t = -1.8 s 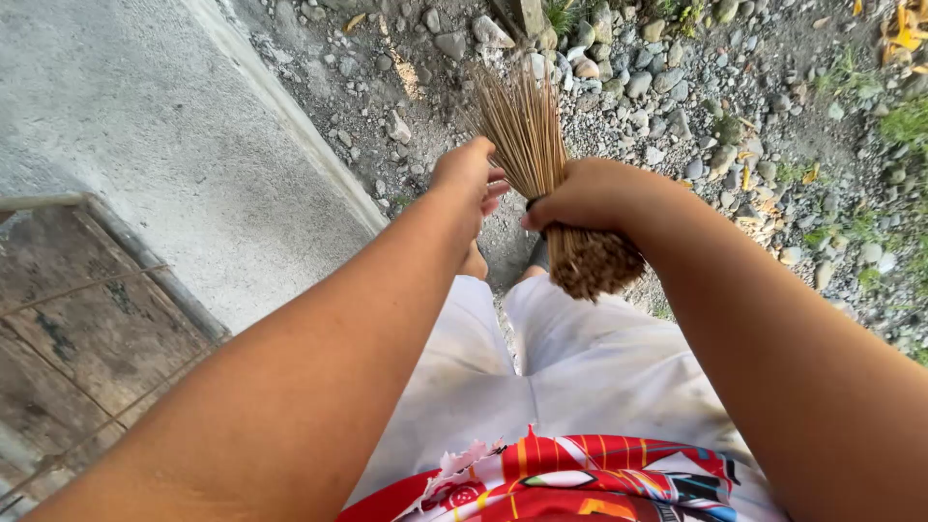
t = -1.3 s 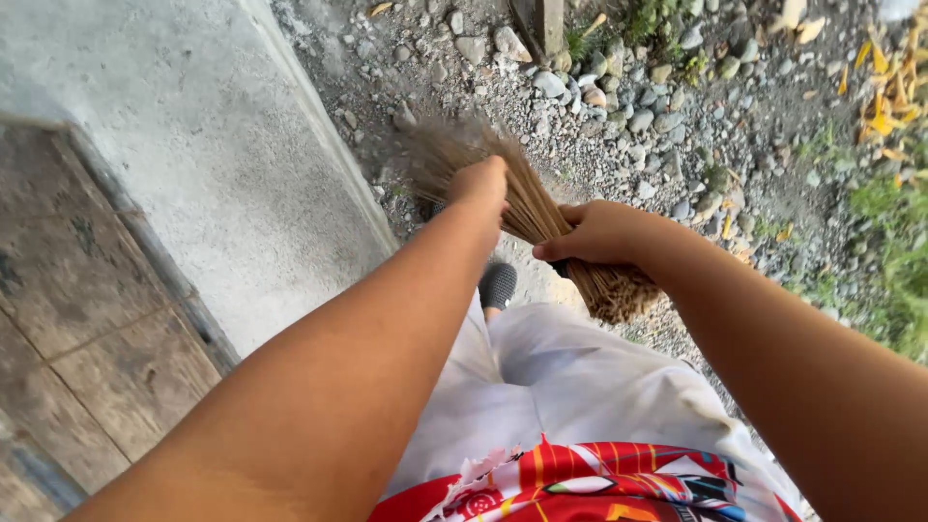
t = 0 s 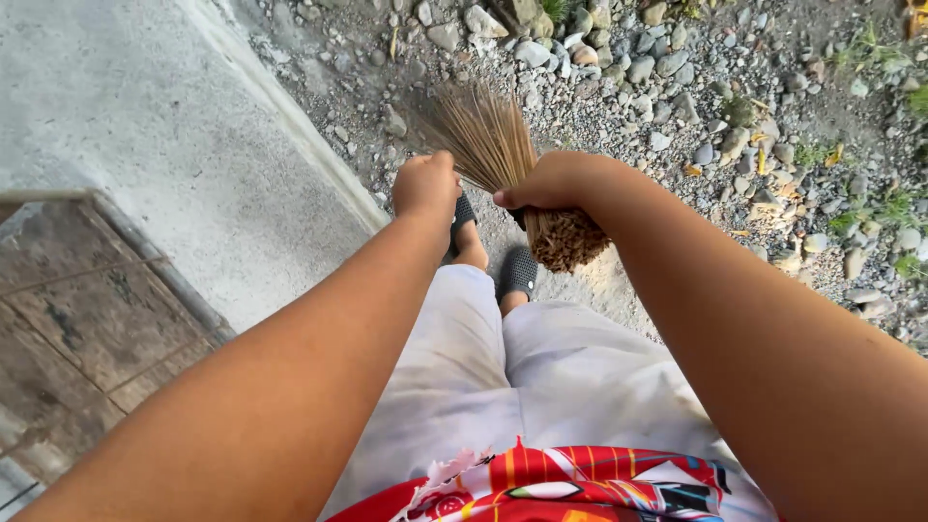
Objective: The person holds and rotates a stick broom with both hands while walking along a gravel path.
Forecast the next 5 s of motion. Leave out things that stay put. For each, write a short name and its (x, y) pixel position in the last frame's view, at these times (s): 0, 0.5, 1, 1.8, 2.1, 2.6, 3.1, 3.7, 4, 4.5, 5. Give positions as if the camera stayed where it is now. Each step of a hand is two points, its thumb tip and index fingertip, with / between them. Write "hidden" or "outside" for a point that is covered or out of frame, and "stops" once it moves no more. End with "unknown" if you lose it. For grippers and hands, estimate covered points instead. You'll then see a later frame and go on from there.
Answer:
brown stick broom: (508, 171) (401, 72) (453, 94) (688, 204) (731, 218) (761, 230) (731, 200) (787, 233) (778, 237) (883, 169) outside
left hand: (445, 159)/(456, 174) (394, 108)/(407, 122) (424, 109)/(432, 130) (638, 167)/(620, 181) (696, 194)/(674, 200) (719, 210)/(696, 223) (714, 194)/(689, 213) (750, 212)/(725, 230) (776, 210)/(736, 226) (802, 146)/(765, 166) (832, 41)/(790, 72)
right hand: (496, 209)/(536, 208) (416, 139)/(430, 110) (443, 145)/(478, 148) (715, 231)/(705, 226) (713, 265)/(712, 258) (742, 246)/(728, 267) (720, 227)/(726, 241) (768, 244)/(745, 261) (797, 233)/(769, 255) (916, 176)/(876, 201) (924, 31)/(898, 46)

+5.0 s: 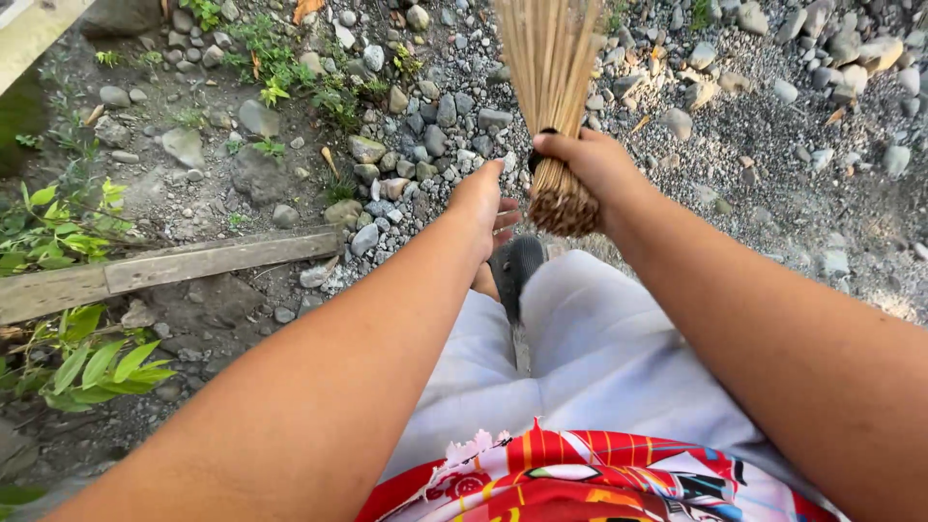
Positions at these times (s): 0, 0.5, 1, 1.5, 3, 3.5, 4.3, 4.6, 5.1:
brown stick broom: (555, 109) (457, 68) (338, 137) (308, 30) (293, 78) outside outside outside outside
left hand: (501, 164)/(506, 185) (481, 70)/(510, 87) (357, 103)/(391, 124) (303, 56)/(343, 74) (304, 94)/(335, 109) outside/(262, 17) outside outside outside
right hand: (541, 140)/(541, 141) (473, 87)/(471, 108) (378, 113)/(388, 131) (295, 63)/(302, 54) (281, 106)/(290, 122) outside/(226, 29) outside outside outside

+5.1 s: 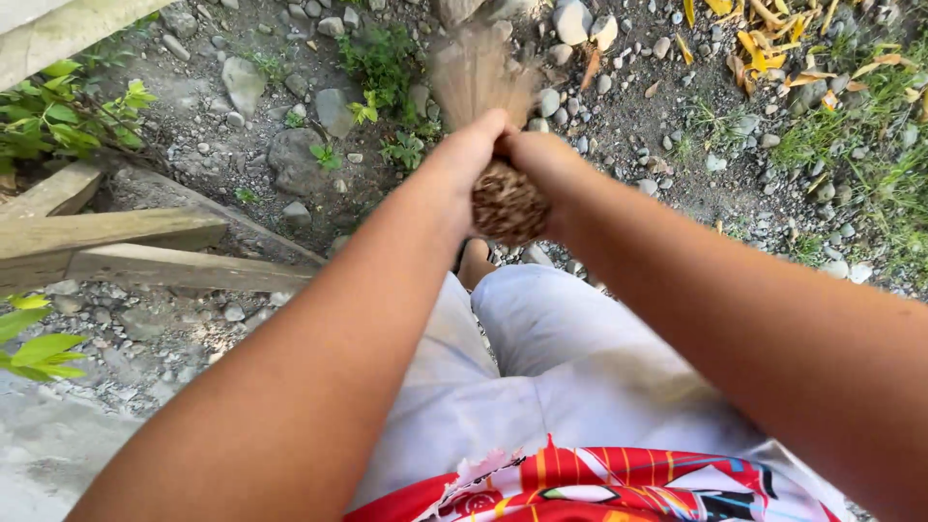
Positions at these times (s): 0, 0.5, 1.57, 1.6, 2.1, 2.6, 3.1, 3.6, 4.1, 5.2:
brown stick broom: (490, 123) (523, 117) (491, 121) (498, 122) (453, 112) (310, 173) (425, 130) (447, 158) (541, 128) (693, 147)
left hand: (514, 123)/(521, 141) (500, 134)/(517, 158) (538, 117)/(543, 147) (538, 121)/(543, 151) (487, 113)/(498, 128) (357, 127)/(374, 153) (395, 160)/(426, 183) (476, 170)/(475, 187) (557, 142)/(550, 161) (713, 162)/(691, 183)
right hand: (491, 138)/(475, 165) (492, 142)/(501, 139) (511, 129)/(494, 148) (509, 130)/(489, 147) (477, 138)/(475, 157) (358, 162)/(362, 184) (401, 155)/(434, 148) (460, 173)/(456, 185) (537, 154)/(520, 156) (689, 169)/(660, 179)

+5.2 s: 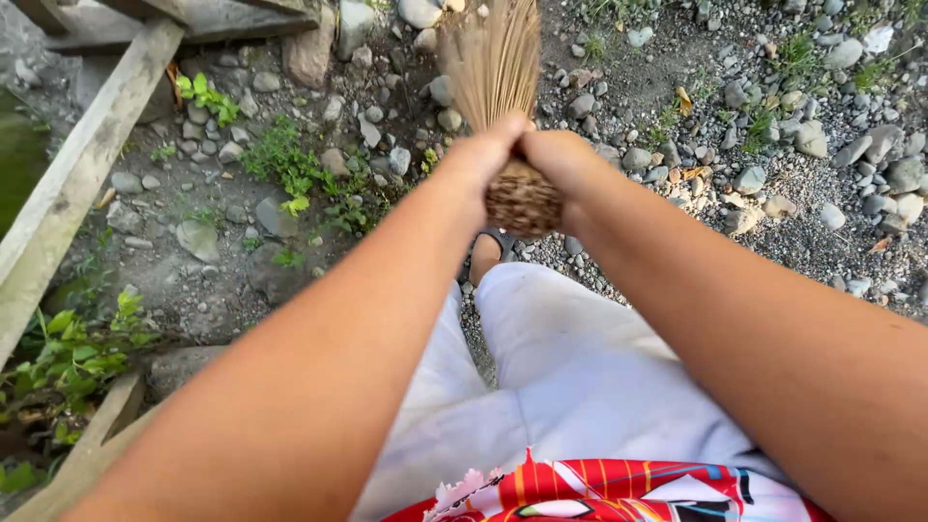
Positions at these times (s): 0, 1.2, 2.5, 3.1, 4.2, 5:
brown stick broom: (502, 113) (597, 198) (646, 74) (597, 4) (641, 42) (801, 330)
left hand: (525, 118)/(529, 141) (626, 149)/(625, 190) (678, 47)/(669, 71) outside/(602, 6) (692, 6)/(669, 40) (848, 330)/(815, 348)
right hand: (511, 135)/(494, 159) (605, 166)/(593, 166) (654, 53)/(624, 62) outside (647, 1)/(623, 3) (816, 316)/(801, 301)

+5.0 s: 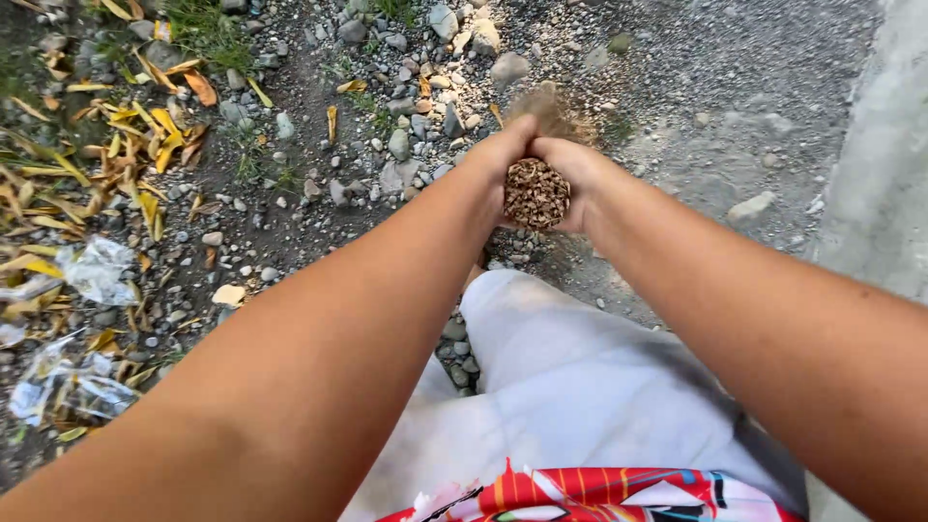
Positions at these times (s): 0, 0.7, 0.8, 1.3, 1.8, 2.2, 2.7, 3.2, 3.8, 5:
brown stick broom: (536, 162) (391, 107) (353, 112) (213, 131) (163, 139) (65, 168) outside outside outside outside
left hand: (544, 121)/(558, 155) (407, 70)/(420, 94) (399, 76)/(413, 110) (221, 113)/(253, 132) (120, 118)/(161, 127) (42, 132)/(115, 139) outside/(5, 218) outside/(15, 263) outside/(14, 307) outside
right hand: (527, 139)/(507, 153) (410, 102)/(401, 134) (410, 100)/(401, 133) (245, 136)/(252, 164) (138, 132)/(150, 160) (107, 155)/(121, 190) outside/(8, 269) (13, 272)/(36, 300) outside/(31, 339) outside

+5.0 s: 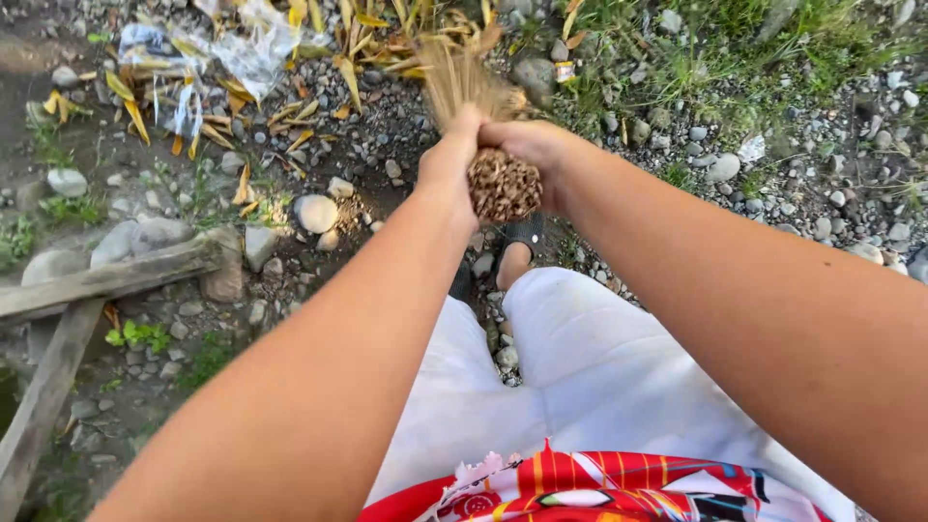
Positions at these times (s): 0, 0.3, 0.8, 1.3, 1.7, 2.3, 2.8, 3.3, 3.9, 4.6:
brown stick broom: (483, 128) (588, 109) (532, 13) (580, 27) (706, 94) (708, 56) outside outside outside outside
left hand: (492, 112)/(500, 134) (645, 102)/(636, 124) (623, 9)/(552, 43) (629, 24)/(618, 48) (749, 53)/(744, 99) (759, 38)/(742, 82) outside outside outside outside
right hand: (477, 128)/(462, 156) (623, 119)/(590, 143) (598, 48)/(577, 74) (609, 54)/(596, 79) (695, 74)/(659, 94) (714, 60)/(678, 81) outside outside outside outside

